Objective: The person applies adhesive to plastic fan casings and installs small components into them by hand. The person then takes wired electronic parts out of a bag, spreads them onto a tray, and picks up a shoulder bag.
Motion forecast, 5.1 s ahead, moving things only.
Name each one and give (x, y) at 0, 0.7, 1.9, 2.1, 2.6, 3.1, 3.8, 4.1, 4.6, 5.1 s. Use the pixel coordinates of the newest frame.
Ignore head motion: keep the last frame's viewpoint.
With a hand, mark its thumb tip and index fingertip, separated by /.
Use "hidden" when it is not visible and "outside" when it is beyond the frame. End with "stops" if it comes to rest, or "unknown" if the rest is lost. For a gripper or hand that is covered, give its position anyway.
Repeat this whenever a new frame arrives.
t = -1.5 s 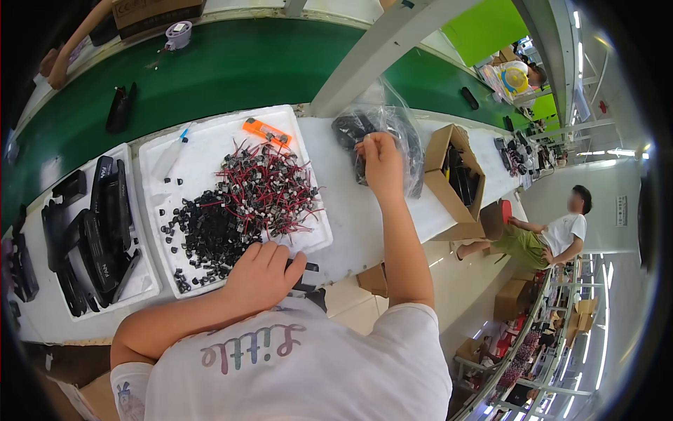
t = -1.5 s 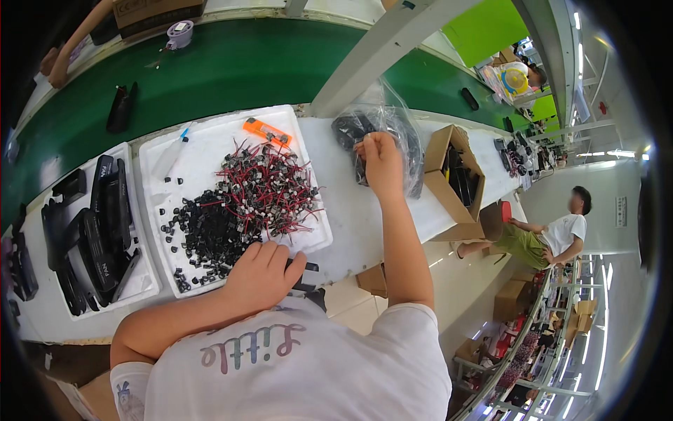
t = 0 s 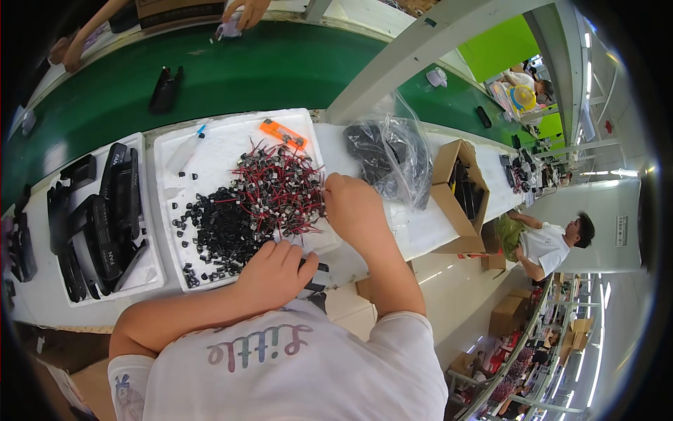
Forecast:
black plastic fan casing: (305, 274) (251, 175) (216, 169) stops
bunch of small wired electronic parts: (322, 197) (310, 183) hidden hidden hidden hidden hidden hidden hidden hidden
left hand: (297, 272)/(308, 257) (264, 204)/(243, 155) (210, 377)/(215, 371) (158, 362)/(155, 354) (168, 351)/(163, 343) (184, 351)/(178, 342) (233, 319)/(237, 315) (241, 318)/(239, 315) (252, 323)/(254, 313) (246, 321)/(249, 309)
right hand: (329, 192)/(334, 190) (314, 192)/(315, 180) (336, 320)/(334, 318) unknown

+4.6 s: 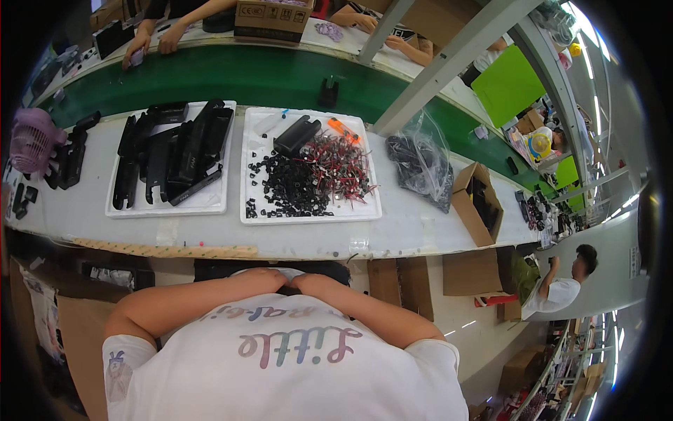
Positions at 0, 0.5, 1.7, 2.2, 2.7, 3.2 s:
left hand: (278, 299)/(282, 292) (273, 295)/(278, 287) (190, 334)/(193, 336) (193, 340)/(196, 341) (188, 340)/(190, 338) (105, 201)/(170, 179)
right hand: (289, 297)/(289, 290) (287, 299)/(286, 288) (363, 354)/(363, 359) (369, 369)/(370, 369) (369, 377)/(371, 373) (386, 353)/(388, 352)

